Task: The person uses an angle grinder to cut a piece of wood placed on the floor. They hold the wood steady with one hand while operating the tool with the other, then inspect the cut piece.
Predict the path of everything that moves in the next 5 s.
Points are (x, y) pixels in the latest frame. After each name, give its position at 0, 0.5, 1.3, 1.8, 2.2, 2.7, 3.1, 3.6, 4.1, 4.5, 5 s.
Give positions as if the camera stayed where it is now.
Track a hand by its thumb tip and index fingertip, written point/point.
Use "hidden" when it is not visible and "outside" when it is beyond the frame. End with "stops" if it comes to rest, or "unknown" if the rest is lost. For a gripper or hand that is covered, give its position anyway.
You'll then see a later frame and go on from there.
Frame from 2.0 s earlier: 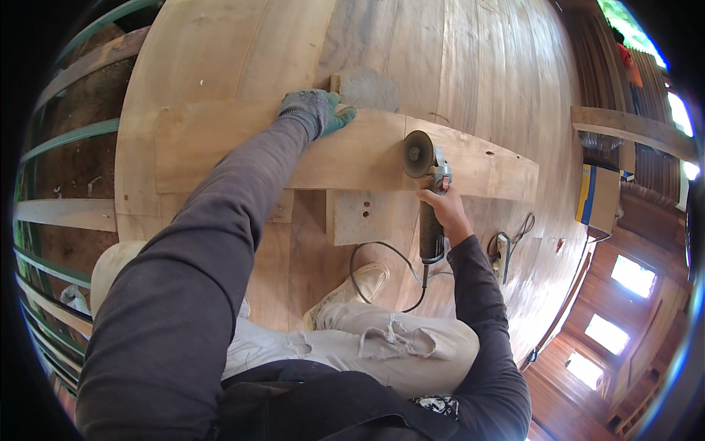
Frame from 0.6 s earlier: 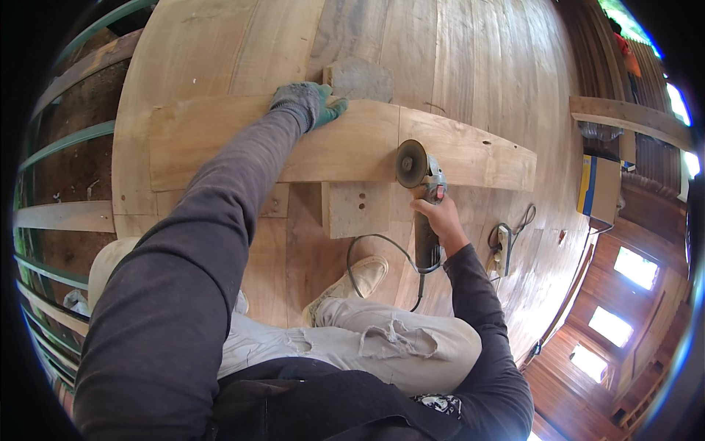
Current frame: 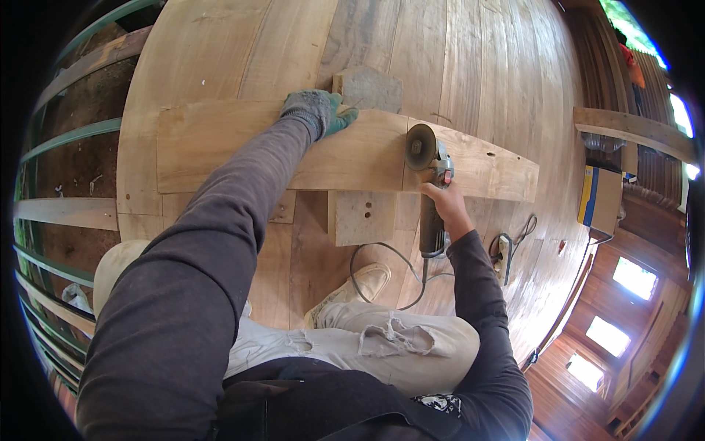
corded angle grinder: (432, 180) (434, 161) (433, 166) (428, 196) (427, 214) (451, 217) (446, 228) (448, 230) (453, 230) (469, 239) (458, 241)
long wooden plank with knots: (355, 151) (355, 151) (358, 150) (356, 150) (356, 150) (386, 150) (377, 144) (367, 141) (371, 137) (406, 98) (385, 108)
left hand: (354, 113)/(329, 102) (355, 112)/(327, 106) (355, 113)/(329, 105) (354, 113)/(329, 105) (353, 113)/(329, 105) (348, 111)/(326, 100) (331, 107)/(311, 95) (293, 163)/(317, 114) (266, 168)/(310, 137) (300, 78)/(308, 57) (313, 77)/(284, 69)
right hand: (421, 186)/(424, 181) (423, 166)/(424, 162) (422, 172)/(424, 169) (418, 204)/(421, 199) (415, 223)/(419, 217) (440, 222)/(440, 218) (438, 229)/(437, 227) (441, 229)/(438, 225) (447, 230)/(443, 228) (464, 239)/(463, 233) (450, 243)/(451, 236)

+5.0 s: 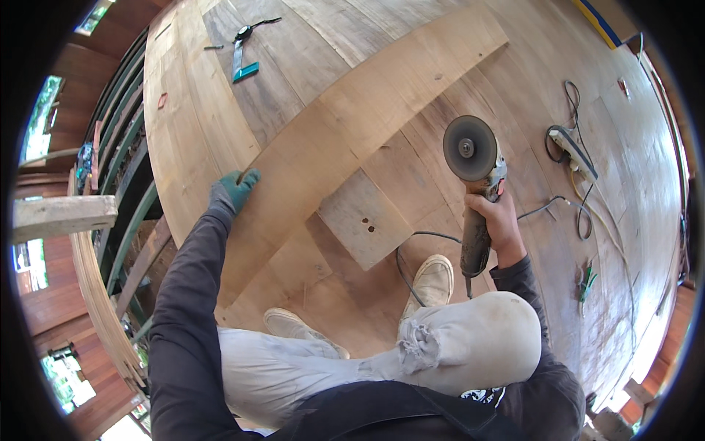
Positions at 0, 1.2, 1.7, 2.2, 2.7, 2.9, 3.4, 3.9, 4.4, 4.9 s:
corded angle grinder: (478, 187) (434, 184) (451, 204) (451, 207) (453, 207) (453, 206) (453, 207) (446, 194) stops
long wooden plank with knots: (336, 132) (365, 184) stops
left hand: (257, 171)/(244, 180) (263, 226)/(253, 235) stops
right hand: (468, 197)/(469, 187) (427, 199)/(432, 186) (443, 219)/(449, 207) (442, 221)/(447, 210) (444, 221)/(450, 209) (445, 220)/(450, 208) (445, 221)/(451, 210) (439, 208)/(444, 198) stops

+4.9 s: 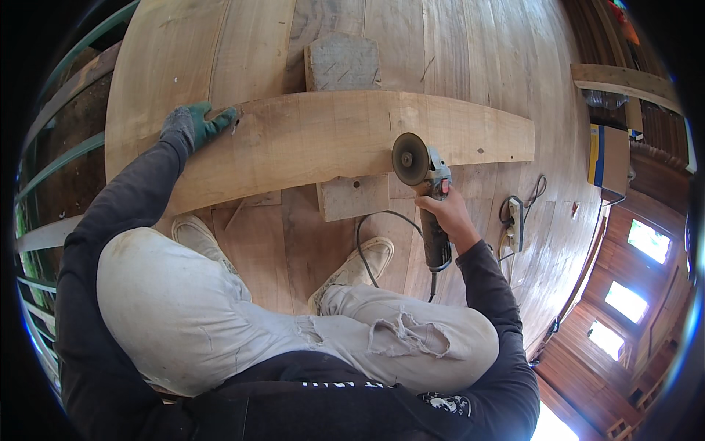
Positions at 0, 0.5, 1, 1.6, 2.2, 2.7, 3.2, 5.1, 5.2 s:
corded angle grinder: (430, 193) (429, 183) (428, 172) (429, 169) (428, 150) (427, 135) (435, 134) (478, 221) (477, 226)
long wooden plank with knots: (352, 135) (352, 134) (352, 136) (352, 136) (354, 137) (354, 138) (355, 138) (440, 132) (440, 132)
short wooden plank offcut: hidden hidden hidden hidden hidden hidden hidden (216, 76) (233, 79)
left hand: (232, 114)/(207, 117) (233, 114)/(206, 118) (231, 116)/(205, 120) (233, 116)/(205, 116) (233, 116)/(206, 116) (235, 117)/(208, 121) (229, 114)/(213, 118) (195, 69)/(187, 72) (237, 46)/(229, 41)
right hand: (418, 201)/(421, 194) (418, 192)/(422, 187) (419, 179)/(422, 174) (418, 175)/(421, 170) (418, 158)/(422, 155) (417, 140)/(421, 140) (423, 139)/(425, 138) (480, 220)/(463, 216) (479, 223)/(461, 217)

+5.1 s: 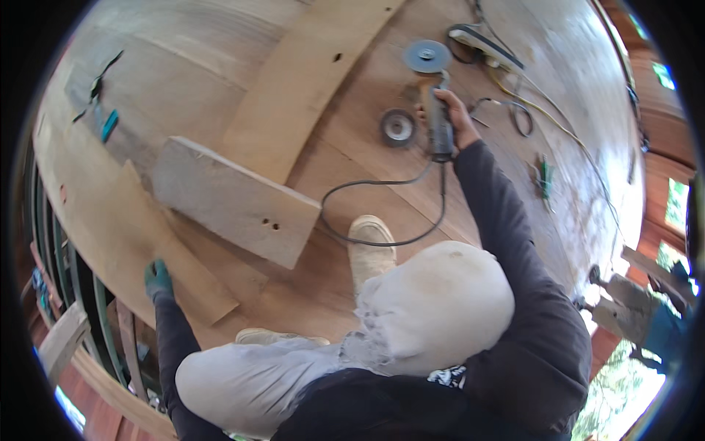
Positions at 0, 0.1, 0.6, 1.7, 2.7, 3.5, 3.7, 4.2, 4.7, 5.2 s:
corded angle grinder: (433, 97) (440, 101) (446, 104) (449, 97) stops
long wooden plank with knots: (305, 77) (305, 77) (312, 57) (295, 70) hidden hidden hidden hidden hidden hidden
short wooden plank offcut: (169, 248) (168, 250) (143, 311) stops
left hand: (159, 256)/(160, 259) (151, 229)/(148, 228) (267, 129)/(229, 107) (218, 105)/(219, 105) unknown
right hand: (440, 89)/(423, 102) (444, 92)/(423, 104) (442, 117)/(439, 120) (379, 135)/(389, 87) unknown

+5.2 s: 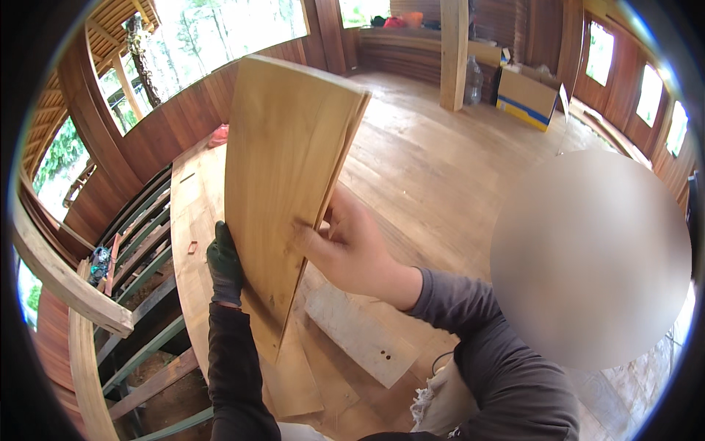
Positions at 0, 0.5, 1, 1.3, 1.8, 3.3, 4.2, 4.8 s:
corded angle grinder: (501, 285) (501, 285) (501, 285) (501, 285) (501, 285) (513, 304) (471, 272) (455, 264)
long wooden plank with knots: (281, 193) (338, 307) (342, 342) (342, 345) (353, 338) (334, 352) (353, 336) (353, 336)
left hand: (225, 227)/(235, 247) (287, 294)/(279, 314) (300, 328)/(288, 340) (303, 325)/(293, 322) (366, 304)/(351, 290) (377, 291)/(365, 292) (481, 321)/(470, 319) (468, 305)/(467, 309)
right hand: (296, 220)/(292, 199) (369, 321)/(365, 311) (398, 325)/(398, 334) (398, 324)/(398, 335) (398, 326)/(400, 335) (505, 329)/(522, 318) (467, 291)/(467, 290) (477, 266)/(456, 281)

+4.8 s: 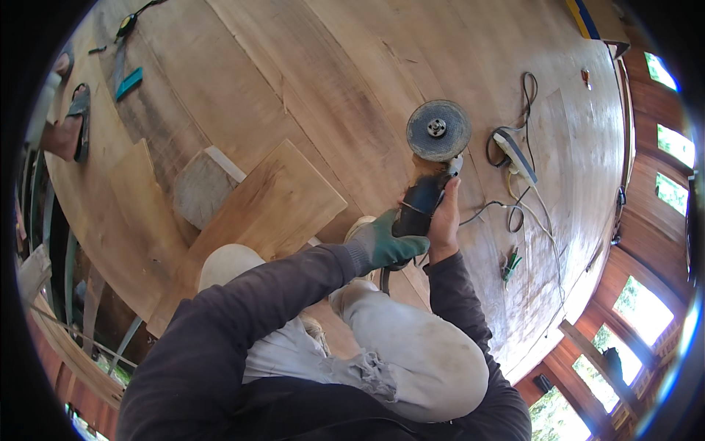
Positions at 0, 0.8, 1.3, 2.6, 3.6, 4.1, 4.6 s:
corded angle grinder: (430, 174) (417, 169) (403, 204) (389, 196) (370, 173) stops
long wooden plank with knots: (256, 220) (256, 220) (260, 236) (260, 238) (256, 241) stops
left hand: (423, 245)/(417, 233) (399, 231)/(387, 215) (256, 147)/(243, 143) (254, 146)/(246, 146) unknown
right hand: (456, 178)/(415, 178) (407, 175)/(409, 173) (395, 215)/(404, 201) (384, 209)/(394, 194) (365, 189)/(374, 175) stops

